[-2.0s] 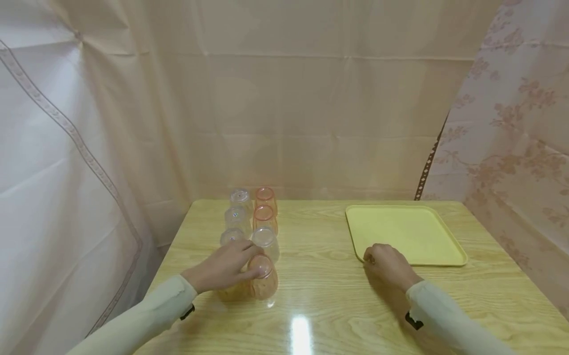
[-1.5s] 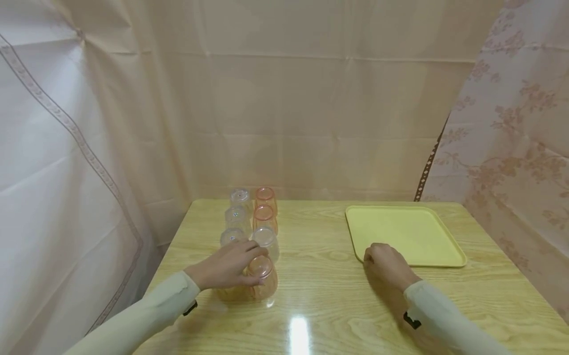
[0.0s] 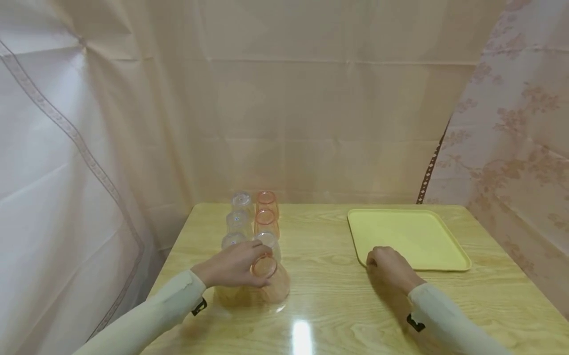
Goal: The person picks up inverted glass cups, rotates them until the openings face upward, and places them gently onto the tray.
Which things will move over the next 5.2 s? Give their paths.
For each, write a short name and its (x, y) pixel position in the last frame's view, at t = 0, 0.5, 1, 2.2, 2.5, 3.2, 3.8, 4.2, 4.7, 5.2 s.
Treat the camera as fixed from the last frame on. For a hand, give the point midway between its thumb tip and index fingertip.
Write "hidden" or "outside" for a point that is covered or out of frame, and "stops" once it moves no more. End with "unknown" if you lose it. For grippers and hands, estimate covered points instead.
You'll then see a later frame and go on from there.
translucent pink-orange glass cup: (272, 280) (281, 277) (287, 270) (301, 260) (305, 257) (312, 254) (316, 254) (318, 254) (322, 253) (333, 242)
left hand: (272, 269) (279, 267) (283, 263) (296, 253) (300, 250) (304, 249) (307, 252) (308, 253) (311, 253) (314, 248)
right hand: (370, 270) (370, 270) (369, 269) (368, 269) (366, 267) (349, 261) (343, 258) (342, 257) (343, 253) (351, 246)

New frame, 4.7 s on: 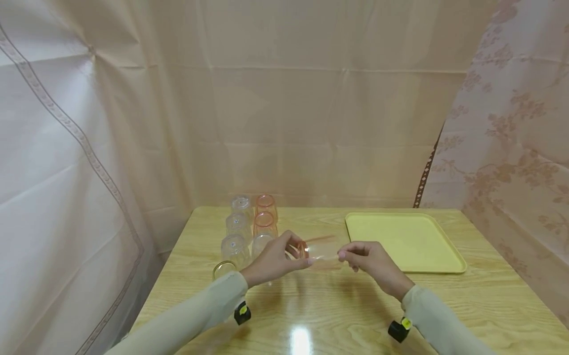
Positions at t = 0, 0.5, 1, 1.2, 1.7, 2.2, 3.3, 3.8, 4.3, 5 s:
translucent pink-orange glass cup: (320, 253) (330, 243) (345, 236) (350, 234) (360, 231) (372, 229) (396, 226) (408, 225) (418, 225) (428, 227)
left hand: (309, 254) (312, 249) (324, 254) (328, 255) (339, 259) (345, 257) (354, 261) stops
right hand: (340, 254) (348, 247) (359, 243) (363, 239) (372, 237) (384, 234) (406, 232) (418, 231) (427, 230) (437, 231)

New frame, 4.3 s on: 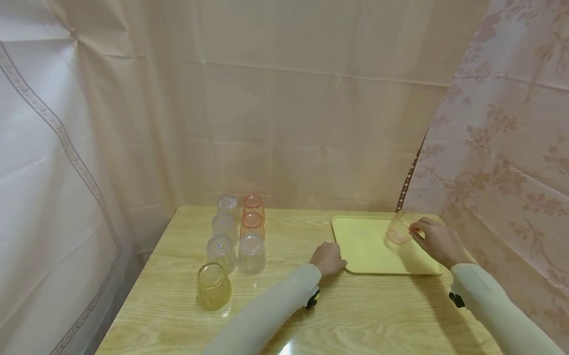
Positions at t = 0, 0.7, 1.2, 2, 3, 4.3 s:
translucent pink-orange glass cup: (402, 229) (410, 231) (412, 226) (412, 222) (410, 219) (409, 217)
right hand: (410, 233) (418, 234) (419, 229) (418, 225) (413, 221) (407, 226)

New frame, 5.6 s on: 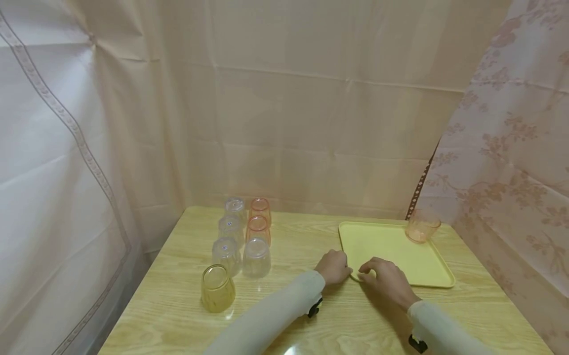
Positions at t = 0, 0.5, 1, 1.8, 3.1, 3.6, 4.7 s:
left hand: (347, 272) (348, 272) (342, 270) (317, 260) (244, 274) (229, 281) (223, 281)

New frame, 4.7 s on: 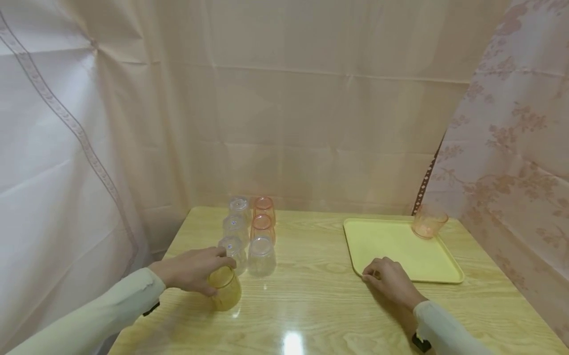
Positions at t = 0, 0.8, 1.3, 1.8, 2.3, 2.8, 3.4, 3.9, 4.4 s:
translucent yellow glass cup: (225, 288) (233, 288) (242, 290) (255, 290) (266, 288) (278, 287) (289, 283) (301, 278) (310, 279)
left hand: (228, 281) (234, 278) (244, 279) (254, 279) (266, 277) (277, 275) (289, 272) (299, 268) (307, 266)

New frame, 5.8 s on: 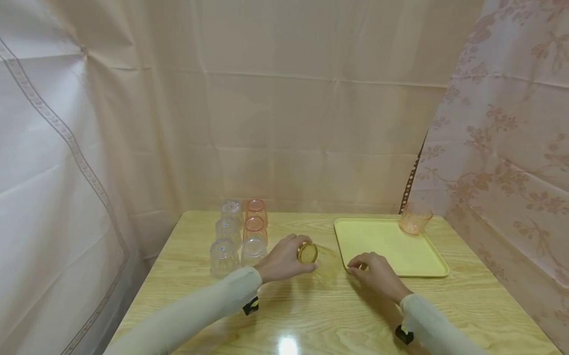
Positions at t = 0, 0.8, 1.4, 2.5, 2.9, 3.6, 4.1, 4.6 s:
translucent yellow glass cup: (317, 261) (323, 257) (324, 256) (349, 248) (355, 246) (363, 241) (370, 242) (376, 241)
left hand: (316, 254) (319, 251) (321, 250) (319, 257) (323, 260) (333, 261) (334, 259) (340, 260)
right hand: (349, 268) (346, 261) (347, 260) (364, 246) (369, 245) (376, 243) (382, 244) (386, 244)

